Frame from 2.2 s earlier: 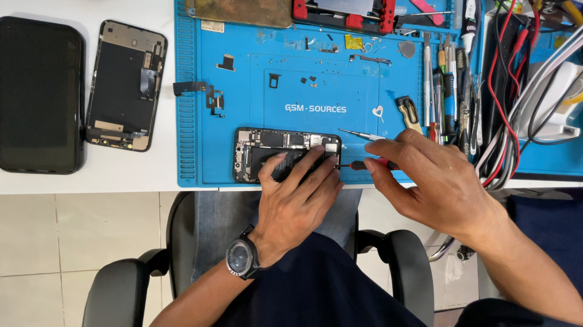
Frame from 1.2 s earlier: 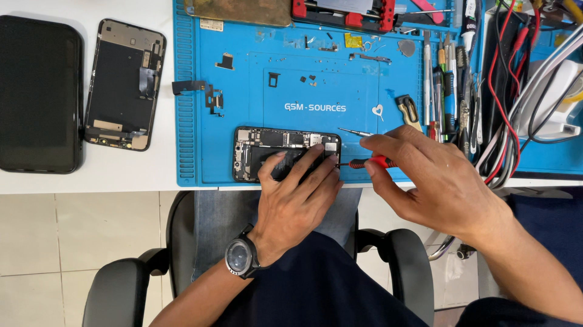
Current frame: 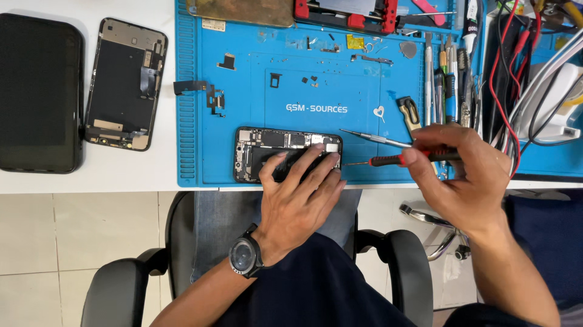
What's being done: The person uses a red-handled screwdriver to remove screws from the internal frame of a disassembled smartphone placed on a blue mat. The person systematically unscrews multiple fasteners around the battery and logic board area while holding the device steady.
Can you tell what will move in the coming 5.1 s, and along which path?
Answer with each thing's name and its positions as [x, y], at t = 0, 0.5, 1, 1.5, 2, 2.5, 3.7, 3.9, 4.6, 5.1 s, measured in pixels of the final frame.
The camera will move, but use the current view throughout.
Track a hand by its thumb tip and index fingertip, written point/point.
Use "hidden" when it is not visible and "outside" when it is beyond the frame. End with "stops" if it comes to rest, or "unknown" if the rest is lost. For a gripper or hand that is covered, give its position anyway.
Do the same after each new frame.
red-handled screwdriver: [404, 159] [404, 166] [401, 173] [400, 174] [399, 175] [398, 173] [394, 191] stops
right hand: [407, 151]/[422, 137] [415, 156]/[428, 145] [412, 161]/[425, 151] [409, 166]/[423, 153] [405, 168]/[410, 156] [400, 168]/[410, 153] [388, 186]/[394, 177] stops

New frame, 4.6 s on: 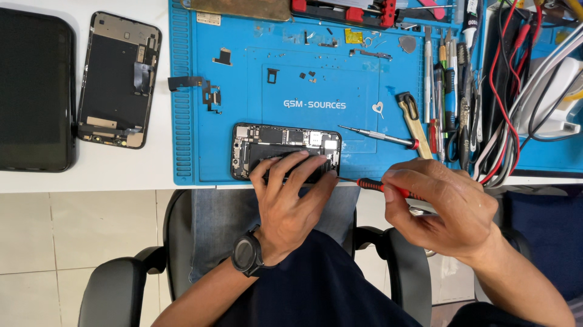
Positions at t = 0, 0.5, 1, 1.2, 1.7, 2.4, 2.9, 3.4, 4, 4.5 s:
red-handled screwdriver: [392, 188] [393, 188] [394, 185] [391, 179] [383, 169] [381, 167] stops
left hand: [330, 173]/[335, 176] [330, 173]/[335, 177] [335, 175]/[331, 176] [335, 177]/[330, 182] [350, 202]/[343, 196] stops
right hand: [387, 184]/[391, 174] [387, 183]/[395, 174] [389, 179]/[391, 170] [386, 173]/[391, 163] [378, 163]/[377, 153] [375, 160]/[375, 151] stops

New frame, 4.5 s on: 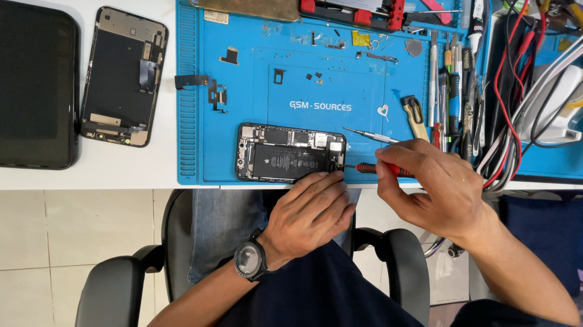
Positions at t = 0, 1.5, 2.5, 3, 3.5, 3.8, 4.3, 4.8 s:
right hand: [379, 160]/[383, 151] [375, 156]/[381, 146] [358, 176]/[378, 148] [374, 166]/[373, 150] [367, 169]/[376, 145] [371, 166]/[373, 148] [367, 169]/[374, 147] [373, 168]/[374, 143]

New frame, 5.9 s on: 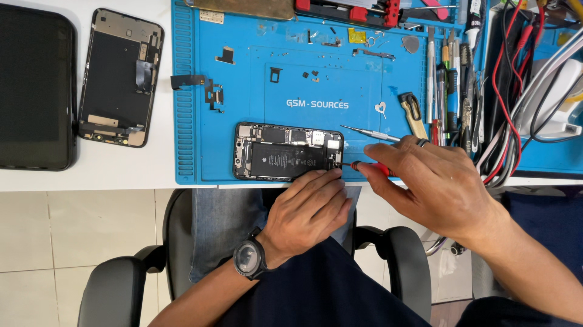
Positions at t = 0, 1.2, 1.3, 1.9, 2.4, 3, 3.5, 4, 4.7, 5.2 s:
right hand: [363, 167]/[374, 148] [364, 167]/[374, 149] [364, 167]/[374, 148] [363, 168]/[374, 149] [362, 170]/[371, 153] [365, 173]/[363, 150] [366, 170]/[368, 149] [371, 172]/[364, 150] [374, 181]/[360, 153] [371, 184]/[358, 158]

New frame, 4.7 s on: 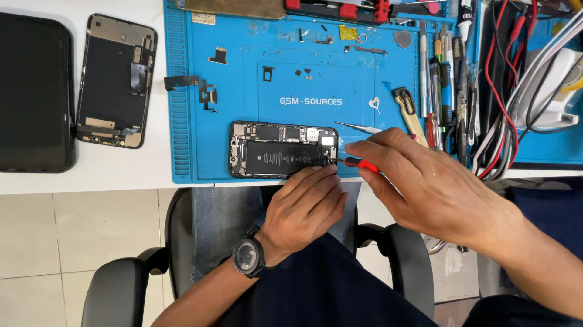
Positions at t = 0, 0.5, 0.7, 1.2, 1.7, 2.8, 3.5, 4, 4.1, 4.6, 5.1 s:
red-handled screwdriver: [368, 166] [366, 170] [368, 165] [366, 165] [367, 165] [384, 157] [411, 180] [394, 182] [392, 181] stops
left hand: [346, 192]/[341, 191] [346, 191]/[340, 191] [346, 192]/[342, 191] [346, 192]/[340, 192] [346, 192]/[341, 192] [347, 193]/[342, 192] [331, 177]/[329, 170] stops
right hand: [366, 174]/[351, 147] [364, 178]/[350, 151] [366, 175]/[348, 149] [358, 169]/[348, 149] [349, 165]/[370, 161] [374, 166]/[373, 132] [403, 180]/[452, 165] [380, 184]/[434, 166] [378, 183]/[431, 164] [378, 181]/[432, 161] [376, 178]/[425, 164]

